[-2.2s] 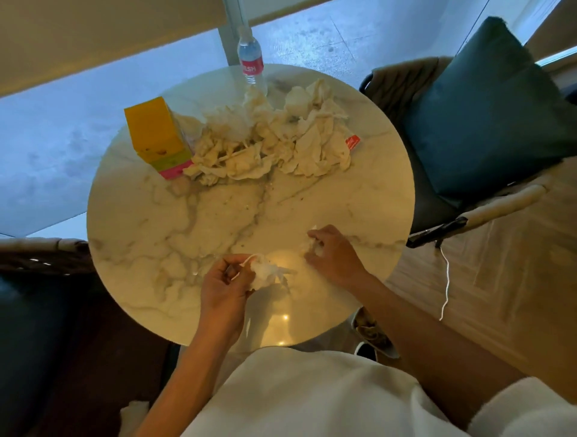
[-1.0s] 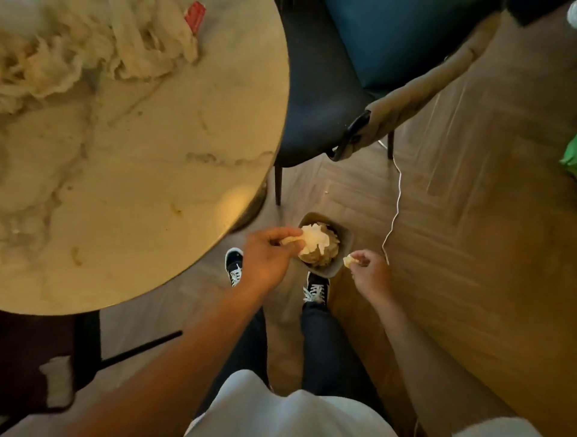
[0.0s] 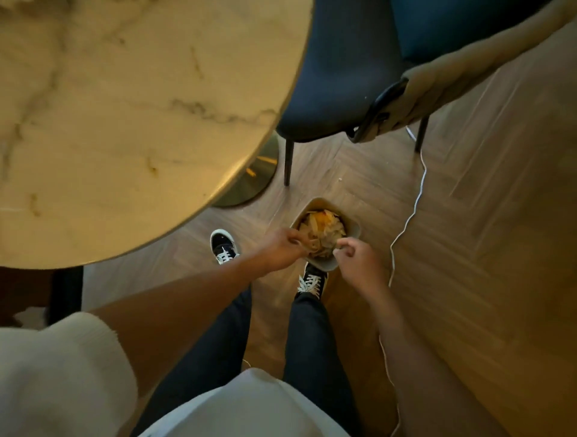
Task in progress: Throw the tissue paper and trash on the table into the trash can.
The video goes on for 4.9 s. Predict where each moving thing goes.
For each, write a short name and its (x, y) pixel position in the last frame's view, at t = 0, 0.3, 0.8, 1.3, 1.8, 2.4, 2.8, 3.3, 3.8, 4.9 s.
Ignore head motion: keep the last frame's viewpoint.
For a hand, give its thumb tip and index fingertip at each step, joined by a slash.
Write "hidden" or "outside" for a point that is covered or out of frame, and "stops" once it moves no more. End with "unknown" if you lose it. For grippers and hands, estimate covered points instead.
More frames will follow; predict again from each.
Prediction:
white tissue piece: hidden hidden hidden hidden outside outside (3, 37) (262, 213) (304, 224) hidden
white tissue piece: hidden hidden hidden hidden outside outside (101, 15) (336, 216) (328, 229) hidden
left hand: (310, 250)/(315, 246) (253, 240)/(260, 226) (29, 111)/(43, 97) outside outside outside outside (243, 213)/(227, 220) (295, 231)/(302, 223) (279, 236)/(292, 227)
right hand: (336, 248)/(335, 240) (287, 229)/(284, 217) (104, 57)/(105, 43) outside outside outside (149, 34)/(155, 32) (358, 222)/(349, 213) (341, 239)/(335, 227) (312, 221)/(311, 211)

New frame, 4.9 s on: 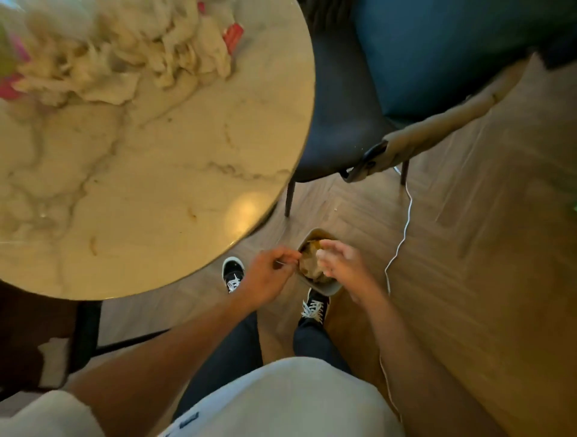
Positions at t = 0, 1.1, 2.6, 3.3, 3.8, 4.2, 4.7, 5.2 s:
large flat tissue: (113, 88) (113, 88) (141, 112) (298, 240) (330, 256) (327, 255) (315, 255) (315, 255)
crumpled tissue wad: hidden hidden (248, 170) (347, 245) (346, 271) (330, 273) stops
left hand: (292, 266)/(302, 259) (82, 73)/(87, 69) (97, 114)/(102, 114) (256, 271)/(281, 252) (324, 266)/(335, 256) (328, 260)/(333, 263) (312, 265)/(318, 264) (242, 268)/(250, 262)
right hand: (318, 253)/(316, 244) (126, 130)/(131, 127) (192, 157)/(188, 142) (344, 251)/(344, 238) (355, 268)/(352, 259) (357, 272)/(351, 270) (350, 264)/(348, 259) (309, 232)/(309, 223)

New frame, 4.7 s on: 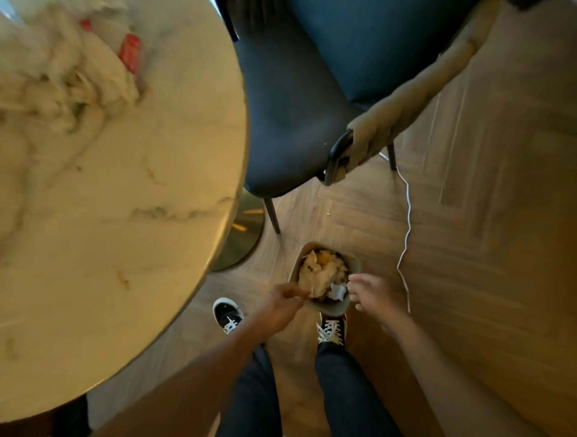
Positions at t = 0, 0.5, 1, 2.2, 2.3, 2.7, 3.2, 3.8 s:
small tissue scrap: hidden hidden hidden outside outside outside (162, 329) (300, 310)
crumpled white tissue: outside outside outside outside outside outside (236, 252) (352, 302)
left hand: (301, 300)/(309, 296) (189, 346)/(196, 337) outside outside outside outside (170, 342)/(160, 340) (300, 321)/(302, 304)
right hand: (349, 285)/(346, 278) (270, 276)/(272, 261) (26, 221)/(39, 202) outside outside (4, 225)/outside (267, 276)/(264, 259) (367, 313)/(356, 302)

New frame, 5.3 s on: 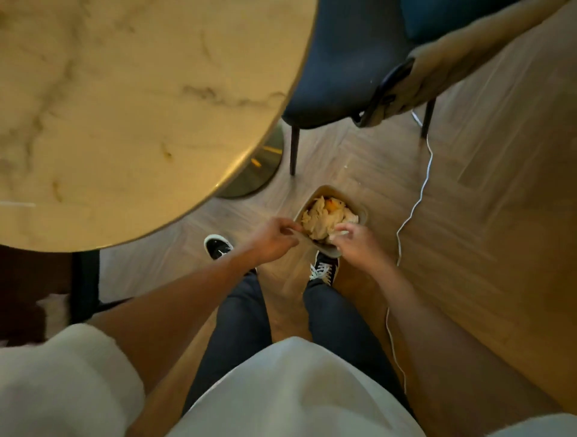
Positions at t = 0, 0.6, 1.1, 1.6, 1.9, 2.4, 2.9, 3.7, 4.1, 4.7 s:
small tissue scrap: hidden hidden hidden outside outside (194, 79) (306, 222) hidden hidden hidden
long white tissue: outside outside outside outside outside (323, 125) (360, 228) (337, 210) stops
left hand: (299, 237)/(306, 230) (169, 121)/(177, 108) outside outside outside (201, 104)/(183, 99) (306, 238)/(314, 226) (316, 216)/(323, 211) (311, 212)/(320, 211) (261, 147)/(271, 134)
right hand: (330, 235)/(332, 227) (257, 68)/(255, 64) outside outside outside (344, 110)/(325, 106) (375, 245)/(370, 232) (346, 228)/(350, 213) (346, 220)/(347, 210) (307, 121)/(300, 108)

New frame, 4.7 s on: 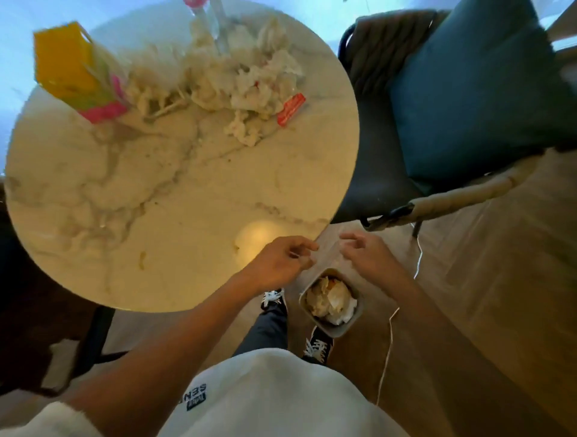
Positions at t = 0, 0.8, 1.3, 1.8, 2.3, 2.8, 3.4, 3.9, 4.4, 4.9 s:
small crumpled tissue: (238, 125) (232, 119) (242, 120) (295, 222) (333, 312) (327, 310) (327, 299) hidden hidden hidden
small tissue wad: (250, 138) (245, 137) (299, 159) (353, 243) (382, 348) (351, 313) hidden hidden hidden hidden
torn white tissue: hidden hidden hidden hidden hidden hidden hidden hidden (235, 84) (239, 72)
left hand: (312, 259)/(318, 250) (220, 126)/(225, 120) (232, 129)/(237, 127) (290, 226)/(295, 219) (334, 313)/(334, 310) (329, 307)/(327, 306) (321, 310)/(324, 305) (302, 293)/(308, 285) (243, 173)/(248, 166) (242, 83)/(240, 61)
right hand: (342, 245)/(337, 233) (248, 144)/(244, 138) (302, 168)/(301, 164) (353, 246)/(353, 235) (382, 354)/(381, 348) (348, 323)/(351, 317) (350, 323)/(352, 318) (329, 279)/(329, 269) (293, 153)/(299, 145) (282, 98)/(290, 94)

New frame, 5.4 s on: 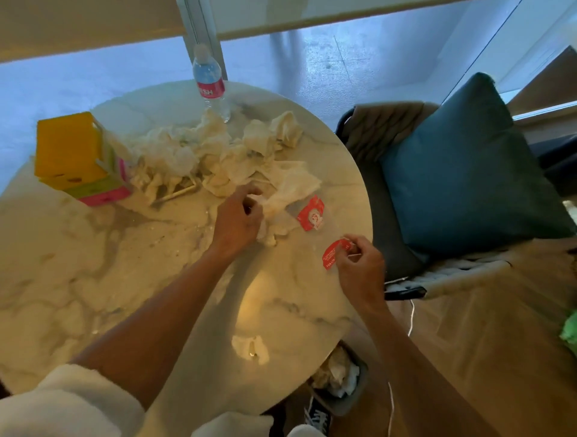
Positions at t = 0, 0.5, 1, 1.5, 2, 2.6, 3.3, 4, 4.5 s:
torn white tissue: (275, 198) (321, 371) (352, 426) (336, 387) stops
red and clear plastic wrapper: (324, 233) (393, 364) (382, 428) (353, 390) (337, 365) stops
folded white tissue: hidden (255, 230) (255, 230) (255, 230) (255, 230) (255, 230) (254, 227) (262, 242) (354, 376)
long twisted tissue: hidden (305, 248) (305, 248) (305, 248) (305, 248) (305, 248) (298, 235) (339, 265) (408, 390)
left hand: (258, 203)/(264, 191) (305, 369)/(314, 360) outside/(356, 433) (337, 402)/(341, 390) (344, 400)/(343, 386) (347, 399)/(351, 385) (245, 239)/(244, 217) (254, 246)/(252, 236) (345, 388)/(355, 399)
right hand: (339, 243)/(338, 237) (413, 392)/(418, 385) outside/(397, 436) (364, 405)/(365, 397) (364, 402)/(363, 396) (380, 372)/(377, 360) (278, 245)/(304, 237) (342, 272)/(352, 279) (416, 405)/(408, 397)

